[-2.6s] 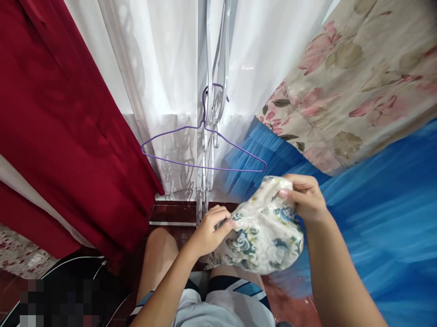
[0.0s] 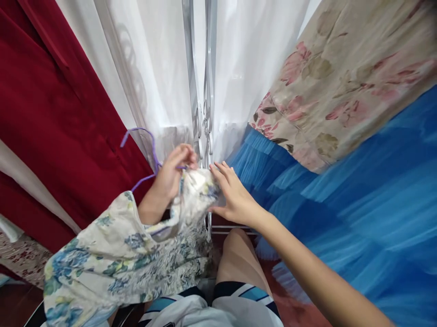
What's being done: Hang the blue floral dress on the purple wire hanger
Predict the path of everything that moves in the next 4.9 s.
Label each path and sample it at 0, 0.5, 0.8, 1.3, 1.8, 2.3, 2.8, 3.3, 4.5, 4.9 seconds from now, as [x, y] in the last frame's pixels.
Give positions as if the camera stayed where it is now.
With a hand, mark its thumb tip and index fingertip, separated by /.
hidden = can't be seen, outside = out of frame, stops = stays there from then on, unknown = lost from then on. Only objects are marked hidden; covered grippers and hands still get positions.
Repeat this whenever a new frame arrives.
blue floral dress: [133, 254] [203, 194] [200, 201] [202, 202] [209, 196] [211, 191] [209, 196] [217, 194] [228, 210] [238, 259]
purple wire hanger: [157, 186] [228, 138] [210, 148] [214, 151] stops
right hand: [211, 205]/[210, 167] [248, 176]/[265, 143] [251, 181]/[257, 141] [206, 224]/[205, 229] [220, 229]/[225, 243] [228, 198]/[225, 204] [219, 165]/[218, 173] [217, 171]/[224, 182] [218, 243]/[211, 231] [231, 233]/[231, 235]

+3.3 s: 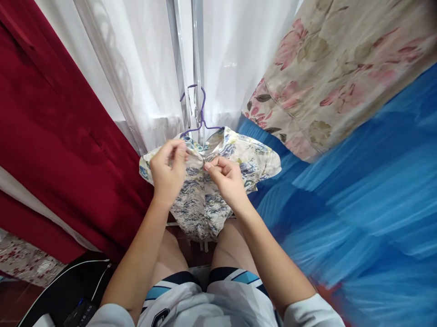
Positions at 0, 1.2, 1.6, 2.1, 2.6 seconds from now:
blue floral dress: [205, 186] [218, 203] [227, 250] [231, 255] [194, 198]
left hand: [183, 145]/[187, 147] [214, 202]/[219, 205] [210, 252]/[216, 237] [188, 244]/[195, 242] [153, 169]/[156, 166]
right hand: [205, 163]/[213, 174] [208, 235]/[201, 224] [220, 225]/[221, 227] [249, 245]/[239, 237] [233, 168]/[227, 151]

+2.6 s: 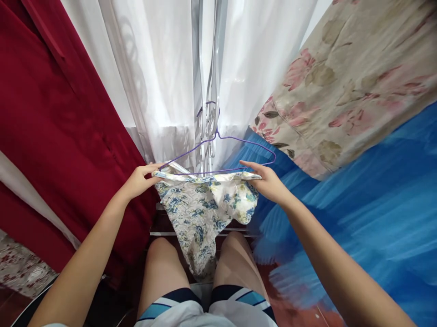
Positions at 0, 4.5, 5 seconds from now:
blue floral dress: [205, 209] [195, 210] [190, 207]
right hand: [244, 181]/[237, 164] [211, 245]/[209, 244] [205, 228]/[206, 235]

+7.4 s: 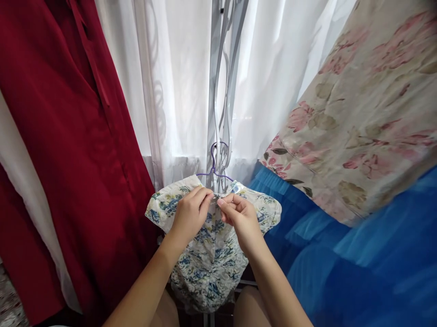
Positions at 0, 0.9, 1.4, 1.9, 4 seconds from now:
blue floral dress: [212, 238] [226, 266] [232, 290] [263, 293] [227, 241]
purple wire hanger: [214, 179] [214, 179] [214, 179] [214, 179] [221, 190]
left hand: [213, 197]/[217, 199] [191, 240]/[192, 243] [227, 269]/[232, 275] [228, 294]/[225, 294] [187, 200]/[185, 188]
right hand: [217, 199]/[221, 207] [237, 263]/[242, 274] [222, 299]/[225, 282] [283, 245]/[282, 249] [284, 200]/[269, 206]

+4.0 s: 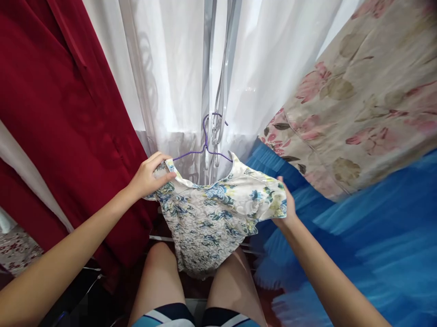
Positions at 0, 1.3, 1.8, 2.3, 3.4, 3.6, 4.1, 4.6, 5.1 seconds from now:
blue floral dress: [212, 211] [197, 218] [201, 213] [207, 213] [207, 204] [207, 202] [220, 213] [220, 197] [233, 217]
purple wire hanger: [205, 162] [237, 171] [216, 166] [222, 161] stops
right hand: [274, 175]/[258, 181] [259, 214]/[262, 189] [263, 203]/[258, 179] [205, 259]/[204, 258] [228, 183]/[227, 192] [228, 168]/[227, 175] [225, 180]/[229, 189] [229, 212]/[233, 222] [258, 235]/[257, 246]

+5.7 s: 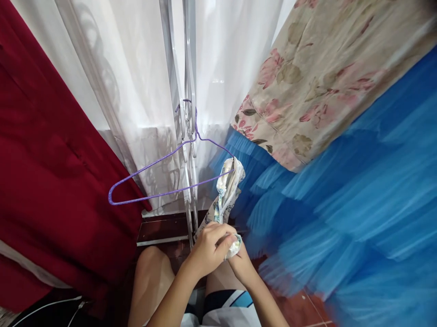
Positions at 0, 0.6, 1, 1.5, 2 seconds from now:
blue floral dress: [225, 200] [218, 269] [219, 265] [227, 265] [192, 214]
left hand: [232, 236]/[238, 240] [209, 252]/[208, 258] [179, 278]/[187, 266] [185, 271]/[195, 268] [127, 189]/[137, 190]
right hand: [221, 244]/[216, 242] [221, 265]/[215, 252] [231, 251]/[226, 239] [241, 259]/[237, 242] [225, 176]/[221, 170]

